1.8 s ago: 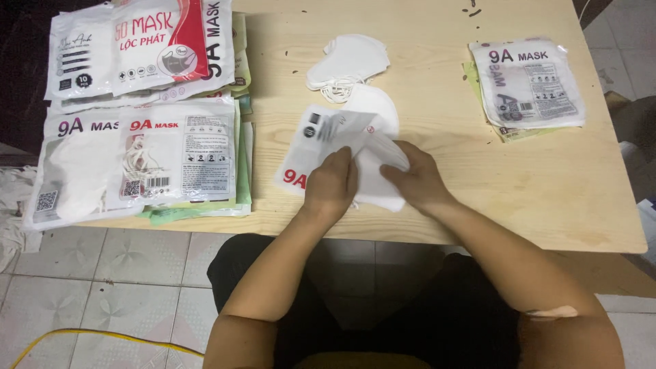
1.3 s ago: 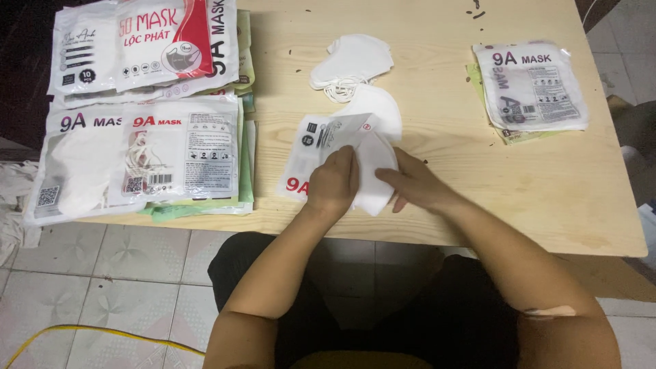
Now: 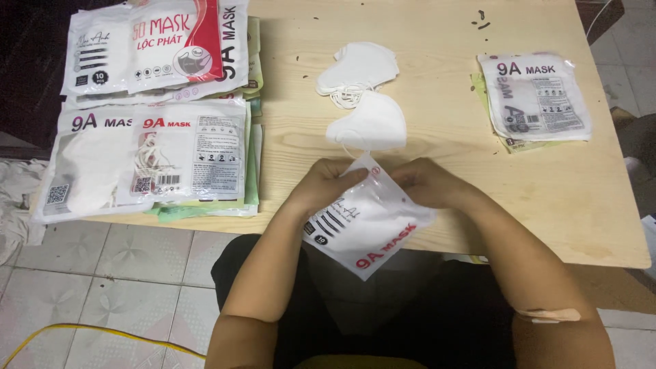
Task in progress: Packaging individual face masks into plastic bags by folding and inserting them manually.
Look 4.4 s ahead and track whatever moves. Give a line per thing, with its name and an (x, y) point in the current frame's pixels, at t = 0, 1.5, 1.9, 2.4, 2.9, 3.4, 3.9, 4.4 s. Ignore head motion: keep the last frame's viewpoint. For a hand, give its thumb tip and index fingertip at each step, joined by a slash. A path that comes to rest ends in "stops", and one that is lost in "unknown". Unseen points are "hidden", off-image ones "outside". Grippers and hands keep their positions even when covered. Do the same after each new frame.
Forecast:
plastic mask bag with red 9A print: (367, 217) (386, 128) (366, 120) (374, 143) (376, 168) (385, 141) (285, 162) (89, 169)
stack of white face masks: (369, 213) (386, 128) (366, 120) hidden hidden hidden hidden hidden
left hand: (370, 174)/(374, 180) (370, 160)/(367, 145) (357, 149)/(344, 135) (362, 167)/(374, 147) (347, 149)/(310, 119) (373, 211)/(368, 140) (273, 184)/(278, 166) (83, 188)/(91, 161)
right hand: (390, 200)/(374, 182) (437, 110)/(443, 112) (435, 108)/(443, 102) (413, 133)/(417, 113) (404, 164)/(407, 127) (412, 129)/(416, 108) (401, 136)/(383, 126) (394, 143)/(382, 133)

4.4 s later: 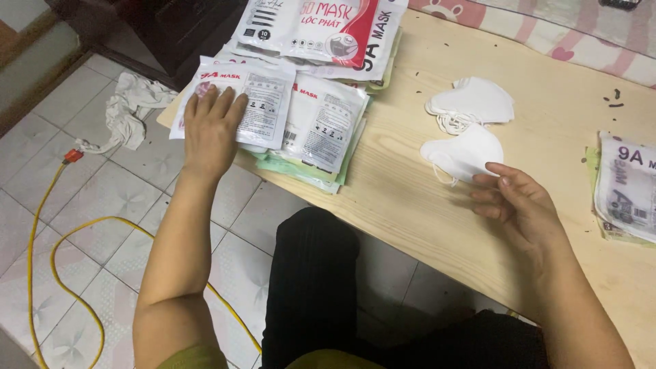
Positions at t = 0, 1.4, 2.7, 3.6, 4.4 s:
stack of white face masks: (464, 154) (464, 153) (444, 172) (422, 131) (443, 194)
left hand: (226, 116)/(242, 97) (446, 178)/(453, 167) (427, 156)/(436, 158) (402, 129)/(409, 123) (438, 161)/(445, 166)
right hand: (500, 181)/(488, 168) (479, 166)/(499, 152) (487, 166)/(493, 158) (532, 151)/(533, 149) (467, 173)/(468, 167)

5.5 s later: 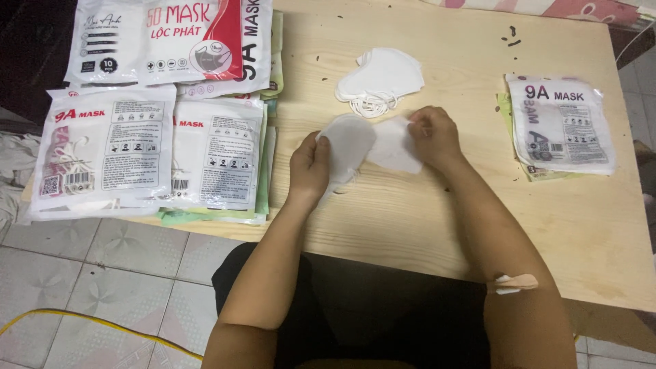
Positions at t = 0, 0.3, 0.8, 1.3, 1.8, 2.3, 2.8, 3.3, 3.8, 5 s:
stack of white face masks: (344, 149) (336, 139) (371, 180) (334, 136) (325, 132) (358, 167) (356, 166) (369, 170) (358, 170) (360, 171)
small pile of white face masks: hidden hidden hidden (343, 71) (355, 115) (379, 116) stops
left hand: (319, 139)/(332, 136) (314, 133)/(322, 125) (349, 149)/(358, 149) (304, 130)/(312, 119) (293, 126)/(301, 116) (336, 145)/(343, 139) (337, 149)/(345, 147) stops
right hand: (414, 124)/(414, 118) (438, 105)/(440, 96) (374, 150)/(373, 142) (386, 112)/(367, 74) (385, 153)/(387, 128) (410, 134)/(435, 106) (454, 101)/(458, 96) (389, 150)/(388, 145) (409, 122)/(413, 117) (411, 135)/(427, 112)

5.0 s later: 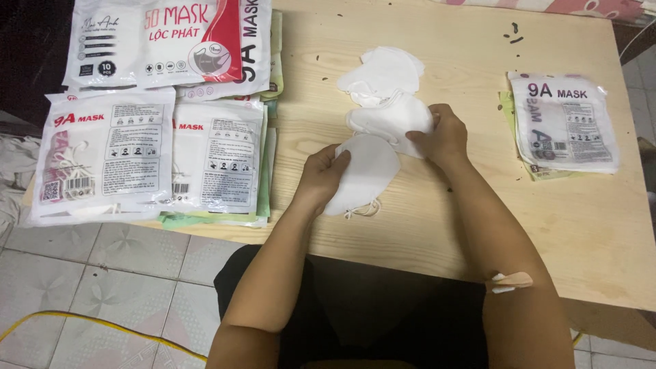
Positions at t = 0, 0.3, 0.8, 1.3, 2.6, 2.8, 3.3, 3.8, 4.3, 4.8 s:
stack of white face masks: (363, 172) (362, 171) (360, 167) (369, 174) (348, 155) (343, 151) (368, 170) (368, 175) (369, 171) (354, 166)
left hand: (344, 152)/(352, 149) (342, 151)/(350, 147) (334, 143)/(343, 139) (349, 149)/(355, 147) (327, 143)/(332, 136) (324, 142)/(329, 131) (337, 144)/(348, 142) (347, 152)/(357, 147) (341, 146)/(352, 145) (330, 146)/(338, 141)
right hand: (414, 134)/(431, 112) (425, 111)/(428, 107) (417, 125)/(416, 117) (382, 147)/(381, 143) (444, 99)/(457, 84) (458, 104)/(469, 86) (400, 145)/(401, 133) (394, 148)/(394, 138) (391, 139)/(394, 131) (409, 119)/(418, 113)

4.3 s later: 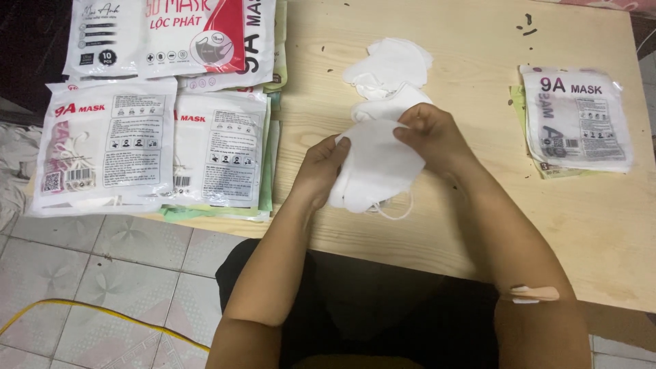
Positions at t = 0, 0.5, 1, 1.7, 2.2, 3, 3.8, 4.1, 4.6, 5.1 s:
stack of white face masks: (373, 166) (358, 160) (365, 165) (363, 163) (371, 169) (366, 166) stops
left hand: (345, 140)/(356, 138) (334, 140)/(342, 135) (342, 138)/(350, 136) stops
right hand: (397, 134)/(400, 125) (415, 113)/(425, 107) (415, 127)/(434, 94) (411, 119)/(414, 111) (392, 134)/(385, 132) (423, 116)/(430, 104) (391, 131)/(388, 126) (385, 128)/(385, 124) (415, 127)/(434, 103) (429, 115)/(433, 109)

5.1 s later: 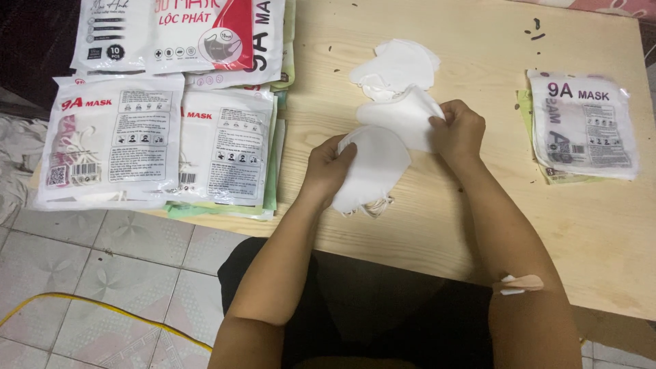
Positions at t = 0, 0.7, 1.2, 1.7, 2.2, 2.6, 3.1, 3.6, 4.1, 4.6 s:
stack of white face masks: (370, 168) (379, 168) (372, 166) (403, 215) (411, 190) (415, 201) (422, 198) (440, 193) (389, 195) (425, 137)
left hand: (352, 143)/(357, 137) (351, 140)/(356, 135) (352, 142)/(349, 129) (374, 159)/(393, 160) (380, 160)/(386, 162) (392, 163)/(389, 169) (406, 158)/(395, 165) (390, 135)/(406, 167) (392, 180)/(393, 163) (398, 140)/(374, 111)
right hand: (436, 119)/(441, 112) (402, 138)/(397, 132) (413, 146)/(400, 130) (415, 217)/(422, 189) (405, 200)/(414, 181) (436, 190)/(430, 193) (442, 177)/(428, 182) (447, 188)/(443, 175) (436, 166)/(441, 131) (436, 162)/(452, 148)

